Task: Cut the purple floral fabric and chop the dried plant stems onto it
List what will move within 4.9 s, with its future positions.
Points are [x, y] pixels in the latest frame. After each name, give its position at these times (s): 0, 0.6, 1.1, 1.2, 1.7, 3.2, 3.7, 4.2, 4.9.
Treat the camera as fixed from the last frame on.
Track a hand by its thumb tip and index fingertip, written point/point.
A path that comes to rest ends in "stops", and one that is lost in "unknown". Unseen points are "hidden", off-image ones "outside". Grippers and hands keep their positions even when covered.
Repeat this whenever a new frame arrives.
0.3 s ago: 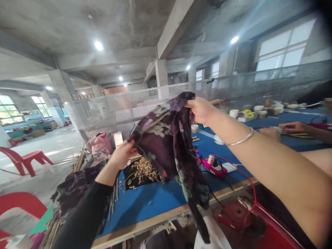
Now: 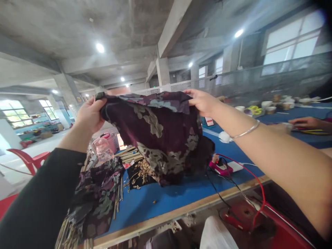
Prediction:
purple floral fabric: [156, 135] [180, 153] [160, 190] [152, 190] [158, 188] [157, 192] [156, 190] [160, 187] [171, 189]
left hand: [109, 97]/[105, 96] [120, 117]/[121, 122] [107, 184]/[105, 189] [101, 187]/[99, 193] [131, 174]/[123, 170] [135, 168]/[135, 170] [125, 169]/[121, 170] [133, 158]/[133, 158] [164, 185]/[169, 178]
right hand: [183, 105]/[182, 95] [194, 73]/[190, 74] [139, 145]/[136, 146] [134, 151]/[131, 152] [165, 161]/[166, 161] [186, 183]/[183, 177] [164, 190]/[159, 183] [183, 172]/[183, 170] [185, 197]/[185, 201]

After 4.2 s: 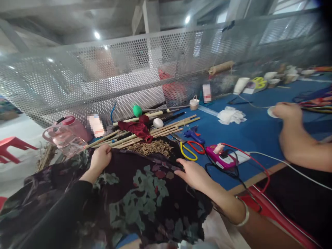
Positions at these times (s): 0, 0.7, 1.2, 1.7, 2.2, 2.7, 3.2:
purple floral fabric: [145, 194] [159, 196] [157, 201] [155, 199] [152, 205] [145, 206] hidden
left hand: [108, 153]/[106, 155] [151, 197]/[157, 186] [167, 177]/[161, 184] [163, 223]/[172, 209] [127, 172]/[133, 168] [107, 171]/[113, 155] unknown
right hand: [177, 170]/[176, 166] [179, 209]/[178, 212] [184, 225]/[179, 232] [192, 242]/[187, 245] [197, 177]/[193, 166] [161, 170]/[160, 165] unknown

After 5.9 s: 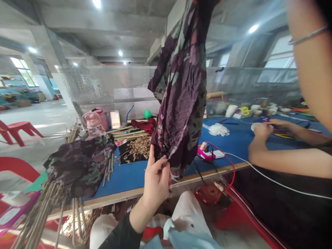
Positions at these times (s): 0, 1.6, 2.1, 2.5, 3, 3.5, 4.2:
purple floral fabric: [182, 93] [81, 129] [110, 143] [116, 141] [112, 149] stops

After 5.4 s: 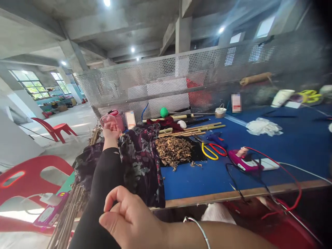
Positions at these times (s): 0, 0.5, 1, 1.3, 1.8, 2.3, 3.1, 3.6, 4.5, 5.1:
purple floral fabric: [132, 163] [132, 163] [132, 163] [132, 163] [132, 163] [132, 163] [123, 165] [116, 164] stops
left hand: [113, 122]/[115, 125] [99, 129]/[103, 131] [156, 131]/[156, 129] [169, 139]/[164, 136] [172, 141]/[171, 143] [170, 137]/[169, 134] [163, 155]/[156, 158] [136, 159]/[138, 159] [133, 156]/[135, 157] [130, 156]/[132, 158]
right hand: [97, 227]/[106, 214] [122, 180]/[122, 190] [156, 167]/[154, 160] [176, 137]/[177, 135] [173, 135]/[172, 142] [172, 134]/[171, 140] [194, 161]/[194, 166] [165, 167]/[166, 164] [157, 170]/[158, 170] [147, 165]/[147, 161]

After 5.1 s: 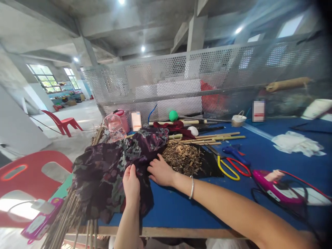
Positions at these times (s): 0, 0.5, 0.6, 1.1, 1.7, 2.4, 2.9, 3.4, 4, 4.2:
pile of chopped dried stems: [183, 158] [183, 158] [183, 158] [183, 158] [186, 161] [192, 167] [188, 168] [181, 168] stops
left hand: [133, 165]/[136, 168] [126, 163]/[128, 163] [128, 163]/[130, 163] [161, 171]/[157, 167] [187, 170]/[174, 147] [193, 173]/[185, 149] [166, 156]/[157, 151] [150, 154]/[151, 156] [157, 150]/[152, 151] [145, 149]/[149, 152]
right hand: [151, 177]/[151, 172] [156, 172]/[156, 167] [151, 170]/[152, 167] [172, 164]/[172, 163] [179, 155]/[180, 153] [187, 157]/[189, 157] [187, 157]/[186, 149] unknown

